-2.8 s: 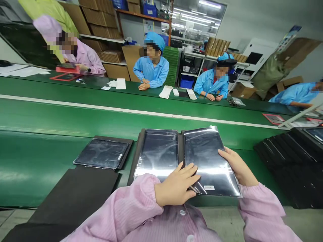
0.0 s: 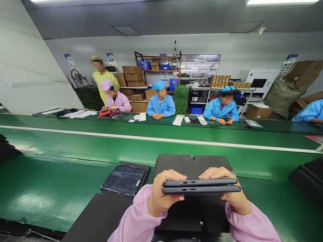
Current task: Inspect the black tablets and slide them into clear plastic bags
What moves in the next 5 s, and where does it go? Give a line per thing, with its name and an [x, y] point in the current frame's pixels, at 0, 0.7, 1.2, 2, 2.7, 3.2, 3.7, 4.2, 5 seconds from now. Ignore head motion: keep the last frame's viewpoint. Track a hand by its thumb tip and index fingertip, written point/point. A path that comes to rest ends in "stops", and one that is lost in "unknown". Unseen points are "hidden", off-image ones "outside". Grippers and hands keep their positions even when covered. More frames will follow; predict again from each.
black tablet: [201, 191] [200, 193] [189, 184] [188, 187] [189, 189] [190, 192] [191, 198] [195, 172] [193, 152]
black tablet: [200, 182] [211, 191] [194, 184] [193, 187] [194, 188] [195, 190] [196, 196] [201, 172] [199, 150]
left hand: [183, 198]/[179, 183] [187, 151]/[184, 149] [185, 150]/[185, 146] [185, 151]/[185, 146] [187, 157]/[187, 146] [189, 161]/[186, 146] [189, 207]/[188, 174] [193, 136]/[200, 136] [194, 155]/[189, 141]
right hand: [222, 197]/[211, 181] [202, 175]/[193, 158] [188, 150]/[186, 147] [187, 152]/[186, 149] [188, 158]/[186, 150] [189, 161]/[186, 149] [198, 189]/[192, 170] [198, 141]/[192, 132] [197, 155]/[196, 141]

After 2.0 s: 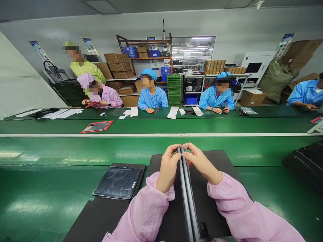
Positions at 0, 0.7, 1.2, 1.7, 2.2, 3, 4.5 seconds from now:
black tablet: [185, 196] [187, 200] [188, 203] [189, 209] [192, 179] [190, 153] [186, 190]
black tablet: [191, 196] [192, 199] [193, 201] [195, 209] [201, 184] [196, 151] [186, 187]
left hand: [180, 153]/[180, 146] [183, 160]/[181, 146] [185, 165]/[181, 146] [187, 222]/[184, 180] [188, 137]/[196, 135] [190, 158]/[184, 140] [183, 206]/[182, 188]
right hand: [183, 154]/[181, 150] [184, 161]/[181, 151] [185, 165]/[182, 149] [197, 197]/[189, 175] [195, 141]/[187, 130] [194, 157]/[192, 140] [206, 165]/[213, 173]

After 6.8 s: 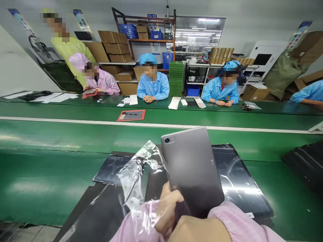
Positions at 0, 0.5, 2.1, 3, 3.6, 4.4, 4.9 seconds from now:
black tablet: [193, 171] [196, 162] [194, 156] [236, 167] [254, 171] stops
black tablet: [240, 180] [240, 180] [240, 180] [273, 204] [284, 212] stops
black tablet: hidden hidden [223, 161] [173, 179] stops
black tablet: hidden hidden [283, 211] [214, 179] stops
black foam tray: [199, 185] [199, 185] [199, 185] [243, 187] [265, 188] stops
black foam tray: hidden hidden [247, 188] [193, 180] stops
clear plastic film: [135, 192] [195, 161] hidden hidden hidden hidden hidden
clear plastic film: hidden hidden [219, 161] [173, 182] [173, 182] [153, 160] [172, 184]
clear plastic film: hidden hidden [290, 212] [214, 180] stops
left hand: [180, 197]/[179, 184] [186, 184]/[184, 172] [225, 159]/[215, 145] [185, 157]/[178, 150] [154, 226]/[159, 206] [129, 172]/[126, 178] [150, 221]/[155, 213]
right hand: outside [215, 180]/[209, 166] [306, 214]/[299, 213] unknown

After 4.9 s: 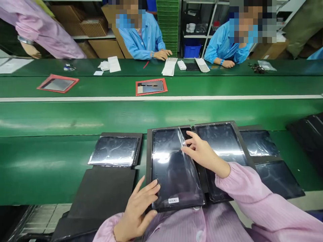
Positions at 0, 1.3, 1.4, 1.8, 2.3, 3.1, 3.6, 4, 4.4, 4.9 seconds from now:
black tablet: [174, 168] [174, 168] [174, 168] [174, 168] [174, 168] [174, 168] [174, 168] [174, 168] [181, 177] [194, 165]
black tablet: [222, 155] [222, 155] [222, 155] [222, 155] [222, 155] [222, 155] [222, 155] [233, 167] [182, 168] [175, 159]
clear plastic film: [222, 155] [222, 155] [222, 155] [222, 155] [244, 196] [217, 129] [225, 157] [234, 168] [182, 169] [175, 159]
left hand: [155, 207]/[159, 199] [175, 132]/[165, 122] [184, 144]/[175, 130] [221, 190]/[219, 168] [213, 174]/[215, 173] [196, 147]/[204, 133] [202, 182]/[215, 183] [201, 196]/[224, 188] [156, 168]/[158, 154] [150, 164]/[149, 151]
right hand: [183, 146]/[184, 131] [253, 158]/[247, 146] [249, 150]/[243, 140] [223, 122]/[219, 121] [309, 217]/[294, 222] [231, 130]/[230, 136] [242, 140]/[241, 145] [249, 153]/[241, 149] [195, 151]/[195, 152] [181, 153]/[181, 153]

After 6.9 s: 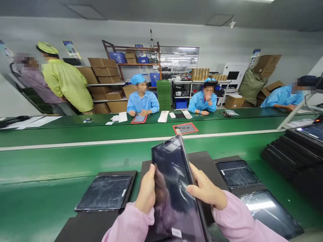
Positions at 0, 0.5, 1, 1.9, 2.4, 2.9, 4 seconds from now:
black tablet: [191, 188] [177, 198] [176, 194] [175, 195] [177, 203] [187, 204] [180, 190]
black tablet: [176, 193] [171, 199] [171, 195] [170, 195] [172, 204] [180, 205] [175, 191]
left hand: [155, 163]/[159, 168] [164, 159]/[164, 150] [165, 156]/[164, 151] [167, 162]/[164, 150] [164, 174]/[161, 160] [166, 159]/[168, 145] [168, 163]/[168, 150]
right hand: [184, 186]/[175, 166] [169, 163]/[168, 161] [167, 157]/[167, 153] [167, 164]/[166, 152] [169, 174]/[171, 154] [178, 155]/[174, 139] [180, 160]/[176, 147]

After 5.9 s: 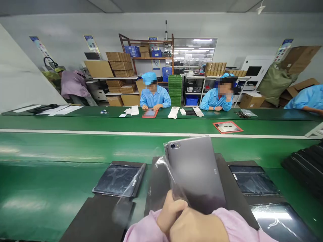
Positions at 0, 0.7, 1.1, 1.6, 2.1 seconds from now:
black tablet: [196, 176] [214, 183] [216, 176] stops
black tablet: hidden [162, 185] [167, 182] [187, 171] [202, 177]
clear plastic film: [149, 188] [214, 181] hidden hidden hidden
clear plastic film: hidden [162, 184] [168, 180] [182, 171] [137, 192]
left hand: [187, 204]/[186, 191] [160, 191]/[157, 186] [157, 201]/[157, 191] [177, 196]/[177, 186] [183, 209]/[185, 191]
right hand: [172, 240]/outside [225, 168]/[217, 162] [200, 181]/[197, 182] [183, 190]/[185, 202] outside

